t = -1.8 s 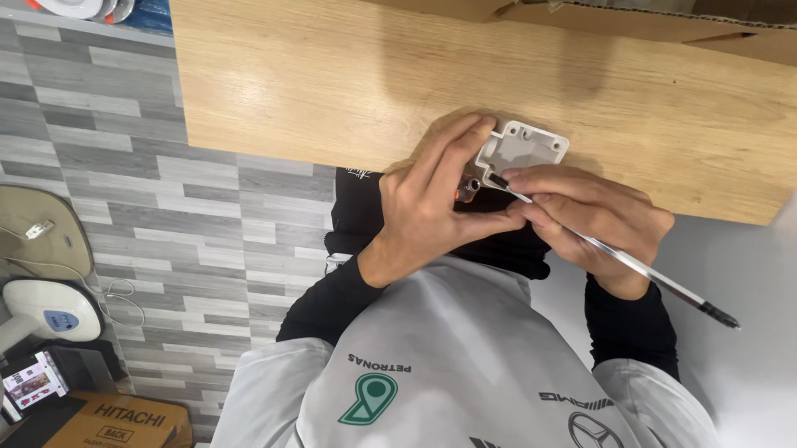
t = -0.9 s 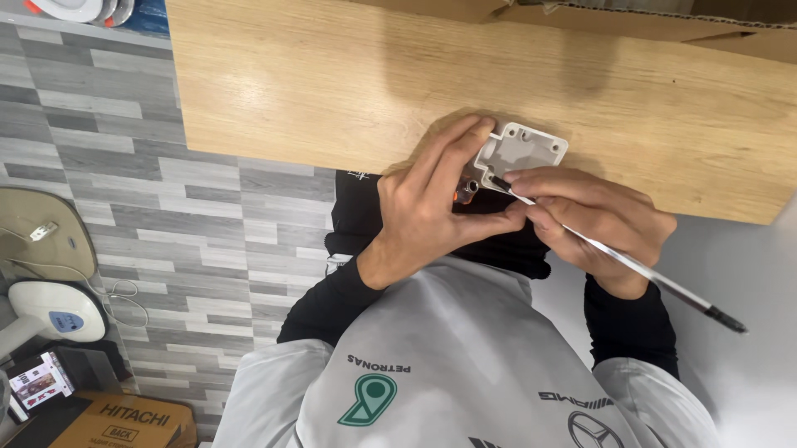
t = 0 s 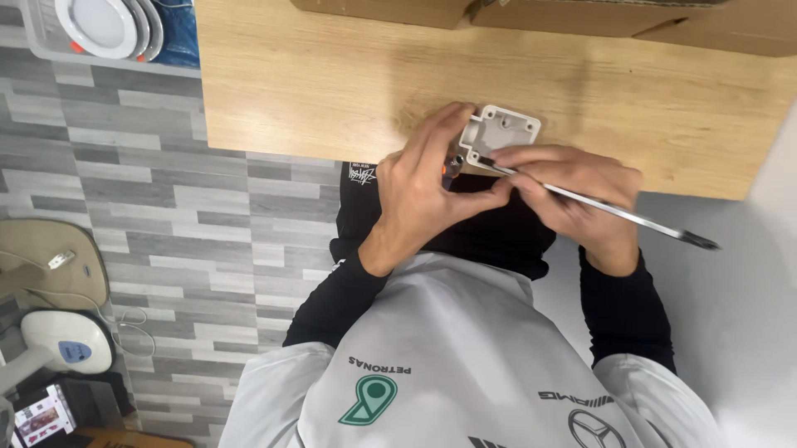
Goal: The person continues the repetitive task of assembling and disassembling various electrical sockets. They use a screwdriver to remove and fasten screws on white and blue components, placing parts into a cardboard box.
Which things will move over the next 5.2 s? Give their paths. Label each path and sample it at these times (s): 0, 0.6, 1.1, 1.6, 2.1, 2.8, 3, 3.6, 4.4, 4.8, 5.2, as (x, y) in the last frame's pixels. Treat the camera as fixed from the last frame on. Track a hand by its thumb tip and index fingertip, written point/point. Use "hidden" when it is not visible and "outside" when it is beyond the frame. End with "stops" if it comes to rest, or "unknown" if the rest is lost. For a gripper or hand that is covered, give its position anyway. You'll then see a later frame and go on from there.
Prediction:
white plastic socket housing: (498, 138) (500, 139) (498, 147) (547, 304) (616, 261) (539, 148) (534, 134) (484, 124) (518, 128) (500, 71) (510, 96)
metal screwdriver shaft with black tips: (598, 204) (586, 204) (628, 183) (715, 143) (660, 144) (581, 93) (577, 95) (574, 103) (772, 139) (732, 131) (669, 160)
orange screwdriver handle: (450, 169) (451, 166) (453, 166) (475, 200) (517, 265) (477, 245) (475, 232) (453, 215) (449, 137) (449, 101) (453, 102)
left hand: (515, 171)/(467, 112) (511, 172)/(469, 114) (515, 177)/(472, 120) (514, 371)/(523, 305) (547, 209)/(618, 101) (465, 109)/(567, 141) (462, 102)/(562, 135) (436, 112)/(502, 117) (512, 170)/(499, 86) (507, 113)/(477, 47) (515, 124)/(507, 52)
right hand: (513, 173)/(506, 179) (510, 173)/(503, 183) (540, 144)/(541, 150) (671, 92)/(670, 91) (646, 86)/(647, 79) (578, 94)/(585, 83) (577, 94)/(583, 87) (577, 103)/(586, 93) (722, 99)/(707, 91) (682, 85)/(673, 89) (624, 136)/(613, 115)

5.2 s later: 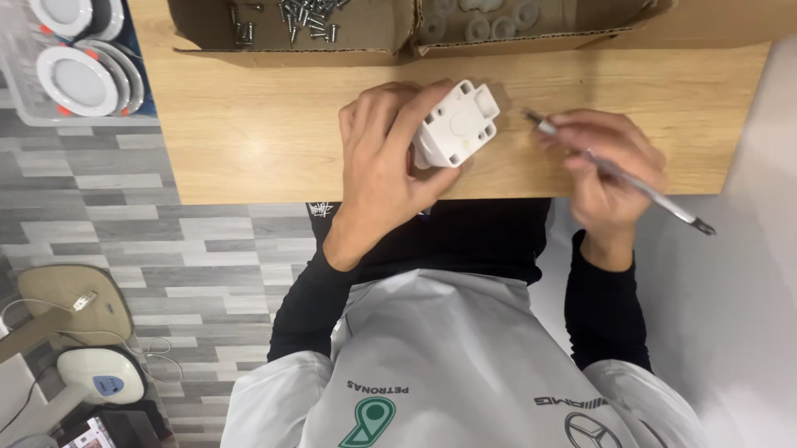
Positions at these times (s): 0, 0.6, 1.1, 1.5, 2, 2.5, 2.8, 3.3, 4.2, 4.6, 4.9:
white plastic socket housing: (456, 124) (476, 131) (470, 126) (470, 125) (471, 127) (471, 129) stops
metal screwdriver shaft with black tips: (619, 173) (602, 186) (591, 215) (583, 222) (583, 221) (585, 227) (585, 225) (588, 223) (593, 218) (602, 209) (604, 209)
left hand: (467, 150)/(445, 85) (489, 150)/(474, 96) (491, 158)/(476, 100) (488, 154)/(476, 101) (492, 156)/(478, 103) stops
right hand: (571, 153)/(561, 132) (541, 164)/(545, 159) (544, 183)/(533, 169) (535, 184)/(531, 173) (533, 182)/(530, 171) (533, 183)/(528, 176) (535, 180)/(529, 177) (535, 187)/(533, 184) (531, 178)/(527, 175) (546, 181)/(537, 176) (542, 180)/(533, 175)

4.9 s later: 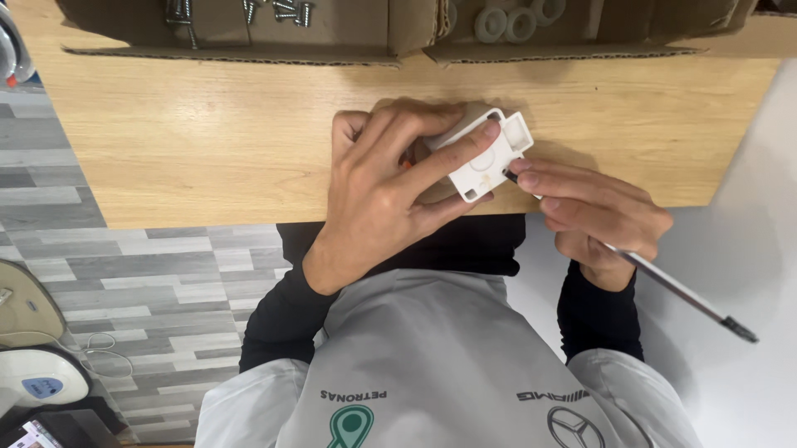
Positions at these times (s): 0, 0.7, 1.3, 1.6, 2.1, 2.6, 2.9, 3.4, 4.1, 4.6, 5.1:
metal screwdriver shaft with black tips: (629, 255) (636, 253) (628, 258) (633, 257) (633, 257) (623, 259) (630, 260) (634, 256) (639, 246) (630, 173) (617, 164)
left hand: (501, 183)/(492, 127) (501, 178)/(492, 128) (500, 182)/(493, 128) (500, 177)/(493, 126) (500, 180)/(492, 126) (501, 178)/(493, 126) (501, 179)/(492, 126) (500, 179)/(496, 127) (502, 193)/(454, 125) stops
right hand: (560, 216)/(546, 205) (554, 211)/(543, 205) (552, 210)/(553, 206) (570, 212)/(551, 205) (578, 221)/(546, 205) (558, 211)/(545, 202) (553, 207)/(550, 205) (557, 199)/(552, 206) (560, 192)/(551, 194) (538, 155)/(530, 158) (530, 141)/(521, 158)

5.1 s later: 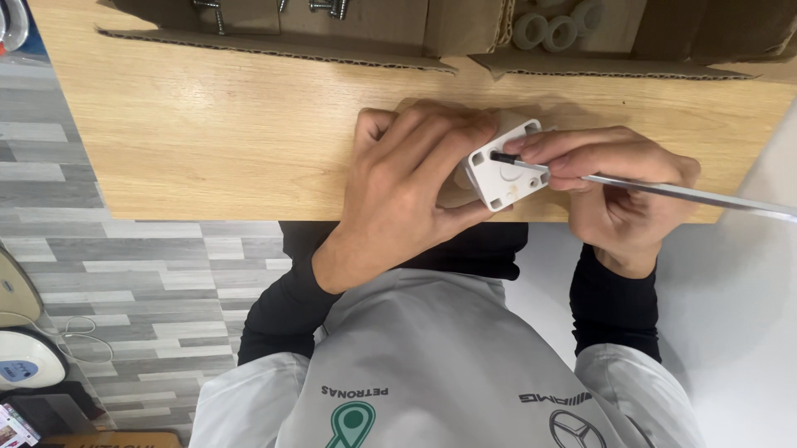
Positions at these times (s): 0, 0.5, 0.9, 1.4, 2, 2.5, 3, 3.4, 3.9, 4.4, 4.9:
metal screwdriver shaft with black tips: (654, 188) (655, 192) (648, 201) (651, 204) (653, 211) (651, 212) (649, 217) (647, 219) (652, 216) (650, 218) (648, 237)
right hand: (566, 157)/(552, 173) (568, 172)/(554, 176) (563, 173)/(548, 181) (561, 173)/(554, 181) (565, 165)/(553, 185) (564, 166)/(549, 193) (566, 163)/(548, 187) (567, 162)/(548, 188) (572, 168)/(551, 186) (573, 170)/(555, 183) (561, 171)/(546, 193)

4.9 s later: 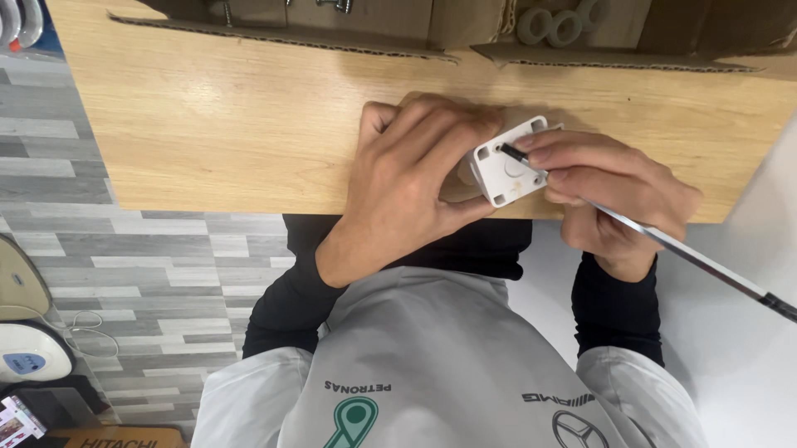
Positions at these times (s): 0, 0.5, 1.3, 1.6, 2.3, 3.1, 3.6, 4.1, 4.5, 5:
metal screwdriver shaft with black tips: (650, 231) (650, 240) (640, 250) (640, 253) (633, 251) (652, 241) (652, 203) (649, 213) (656, 210) (683, 183)
right hand: (563, 165)/(549, 187) (563, 176)/(552, 184) (549, 188)/(548, 190) (551, 186)/(548, 195) (546, 185)/(544, 196) (552, 194)/(552, 197) (569, 161)/(567, 181) (554, 164)/(557, 183) (567, 197)/(565, 181) (636, 175)/(661, 160)

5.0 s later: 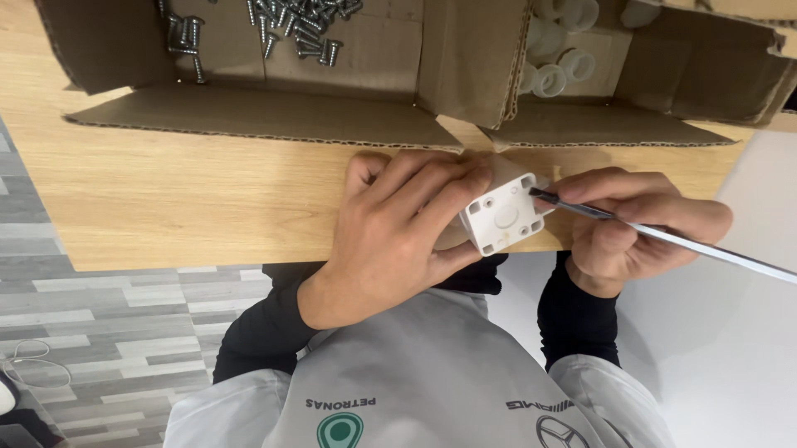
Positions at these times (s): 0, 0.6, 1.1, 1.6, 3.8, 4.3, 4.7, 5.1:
metal screwdriver shaft with black tips: (669, 238) (660, 248) (658, 233) (655, 236) (630, 241) (626, 247) (639, 257) (624, 259)
right hand: (626, 231)/(645, 210) (592, 245)/(585, 225) (596, 227)/(594, 212) (594, 233)/(590, 214) (614, 209)/(611, 240) (611, 209)/(607, 236) (638, 242)/(625, 237) (722, 257)/(604, 257)

